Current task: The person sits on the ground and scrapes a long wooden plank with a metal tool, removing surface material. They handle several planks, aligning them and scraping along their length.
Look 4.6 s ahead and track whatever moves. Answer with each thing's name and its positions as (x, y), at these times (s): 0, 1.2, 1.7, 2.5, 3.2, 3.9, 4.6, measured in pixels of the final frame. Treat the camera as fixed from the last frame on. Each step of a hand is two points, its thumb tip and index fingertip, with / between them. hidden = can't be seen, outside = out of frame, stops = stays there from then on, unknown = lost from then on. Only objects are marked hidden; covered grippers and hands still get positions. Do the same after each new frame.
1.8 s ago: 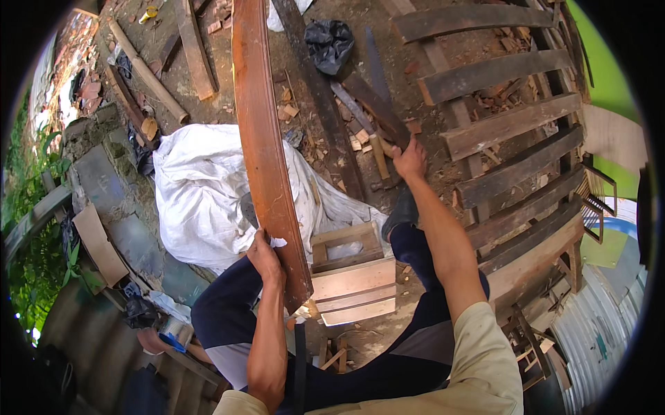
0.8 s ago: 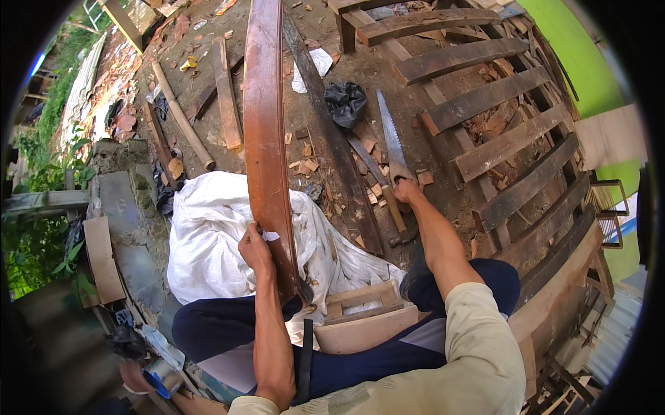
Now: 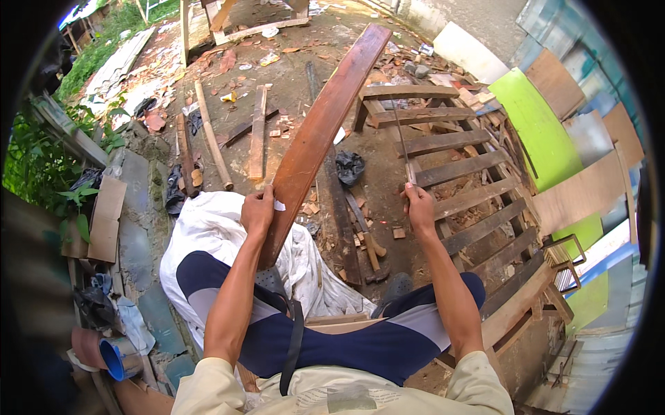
long reddish-brown wooden plank: (320, 130) (416, 210) (403, 211) stops
hand saw with wooden handle: (403, 150) (398, 211) (377, 231) (376, 241) (376, 237) (376, 232) (379, 241)
left hand: (271, 186)/(270, 197) (360, 214)/(352, 218) (358, 209)/(349, 214) (354, 209)/(345, 213) (350, 207)/(341, 208) (346, 205)/(338, 203) (352, 205)/(342, 208)
right hand: (408, 183)/(402, 199) (404, 254)/(399, 263) (395, 274)/(390, 286) (392, 274)/(391, 268) (388, 272)/(389, 258) (383, 269)/(383, 256) (390, 270)/(389, 258)

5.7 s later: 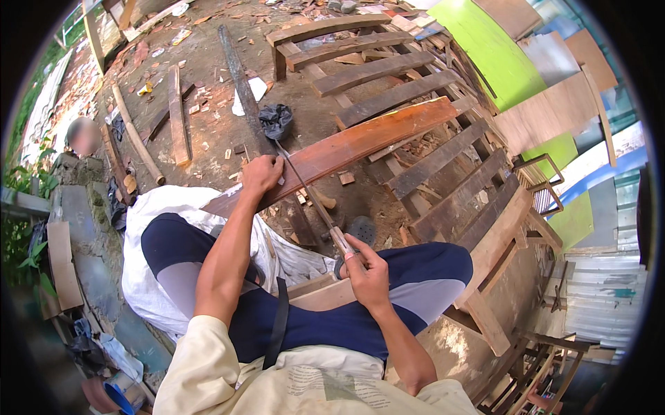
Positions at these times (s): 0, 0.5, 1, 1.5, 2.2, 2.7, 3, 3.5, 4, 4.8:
long reddish-brown wooden plank: (338, 151) (342, 149) (345, 148) (343, 152) (325, 149) (229, 147) (191, 128) (176, 70) (223, 53) (218, 108)
hand saw with wooden handle: (312, 195) (310, 203) (302, 186) (298, 180) (360, 135) (301, 53) (251, 63) (239, 16) (282, 85) (429, 77)
left hand: (281, 157)/(276, 164) (280, 158)/(272, 164) (280, 160)/(272, 164) (285, 160)/(278, 168) (271, 138)/(262, 154) (172, 108)/(161, 137) (110, 92)/(104, 122) (174, 106)/(201, 92) (194, 100)/(215, 126) (187, 116)/(177, 141)
right hand: (349, 254)/(348, 236) (333, 242)/(333, 223) (317, 216)/(317, 200) (315, 208)/(317, 193) (362, 181)/(362, 175) (286, 145)/(298, 114) (263, 140)/(279, 122) (217, 101)/(246, 91) (289, 110)/(297, 116) (434, 118)/(422, 116)

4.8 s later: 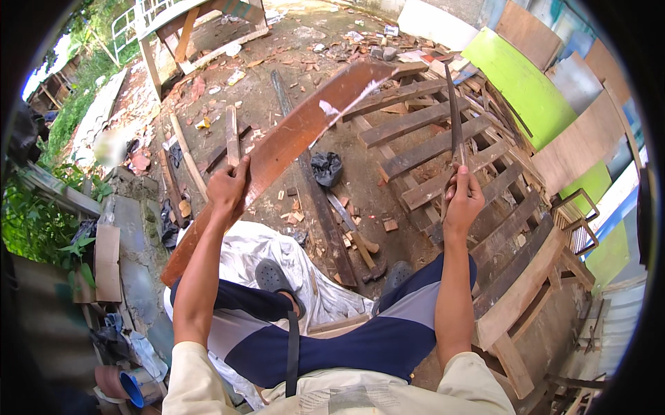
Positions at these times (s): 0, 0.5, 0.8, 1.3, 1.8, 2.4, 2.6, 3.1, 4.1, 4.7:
long reddish-brown wooden plank: (275, 154) (326, 211) (333, 210) (344, 220) (335, 206) (331, 208) (337, 202) stops
hand saw with wooden handle: (457, 130) (434, 151) (428, 166) (424, 170) (413, 163) (390, 165) (390, 176) (378, 218) (369, 208) (371, 208)
left hand: (248, 158)/(237, 178) (309, 205)/(295, 216) (313, 208)/(302, 219) (315, 219)/(302, 232) (312, 203)/(299, 216) (309, 205)/(297, 198) (344, 196)/(328, 183) (361, 197)/(342, 183) stops
right hand: (463, 168)/(453, 166) (455, 190)/(445, 195) (452, 211)/(444, 217) (453, 215)/(444, 222) (444, 209)/(435, 214) (413, 200)/(411, 204) (413, 211)/(411, 213) (393, 248)/(399, 231) (389, 254)/(390, 239) (389, 254)/(390, 240)

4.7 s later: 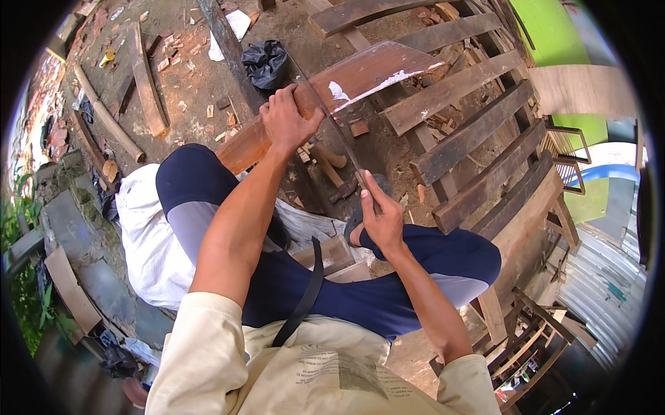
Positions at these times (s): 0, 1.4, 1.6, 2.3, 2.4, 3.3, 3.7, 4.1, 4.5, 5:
left hand: (318, 110)/(294, 87) (311, 101)/(294, 88) (312, 98)/(295, 91) (314, 86)/(300, 89) stops
right hand: (365, 194)/(366, 173) (358, 193)/(361, 171) (360, 192)/(362, 171) (367, 193)/(370, 171) (367, 193)/(370, 172) (364, 192)/(366, 171) (359, 185)/(362, 164) (356, 181)/(360, 160) stops

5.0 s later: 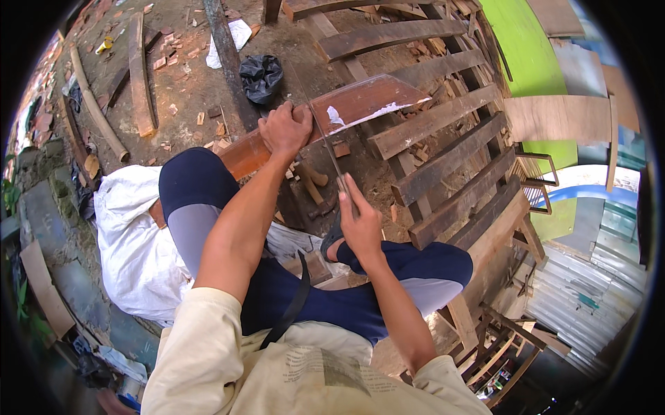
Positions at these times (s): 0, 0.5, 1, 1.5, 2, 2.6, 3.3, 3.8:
hand saw with wooden handle: (327, 145) (328, 122) (359, 151) (344, 183) (339, 180) (337, 168) (320, 122) (321, 128)
right hand: (345, 196)/(349, 178) (353, 180)/(358, 158) (368, 230)/(383, 194) (357, 236)/(367, 207) (354, 244)/(362, 217) (350, 222)/(358, 193) (332, 181)/(340, 149) (330, 181)/(338, 148)

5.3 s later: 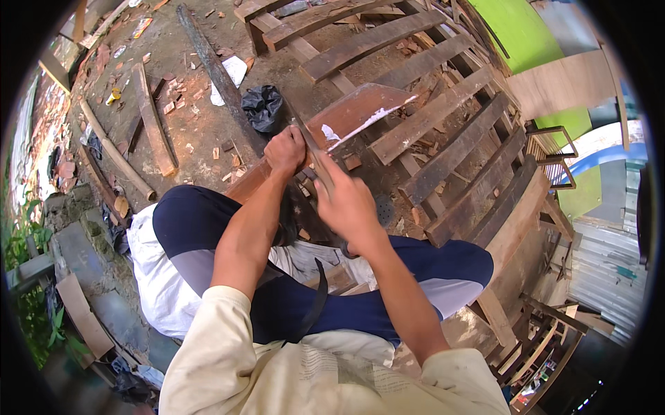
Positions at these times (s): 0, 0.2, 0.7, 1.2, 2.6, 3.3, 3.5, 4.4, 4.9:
hand saw with wooden handle: (309, 143) (314, 159) (317, 169) (315, 160) (302, 119) (327, 175) (305, 126) (308, 129) (301, 132)
right hand: (327, 200)/(330, 166) (331, 215)/(333, 179) (327, 229)/(331, 189) (325, 209)/(328, 173) (314, 169)/(316, 138) (340, 233)/(342, 192) (321, 170)/(320, 139) (324, 173)/(322, 145) (324, 190)/(320, 154)

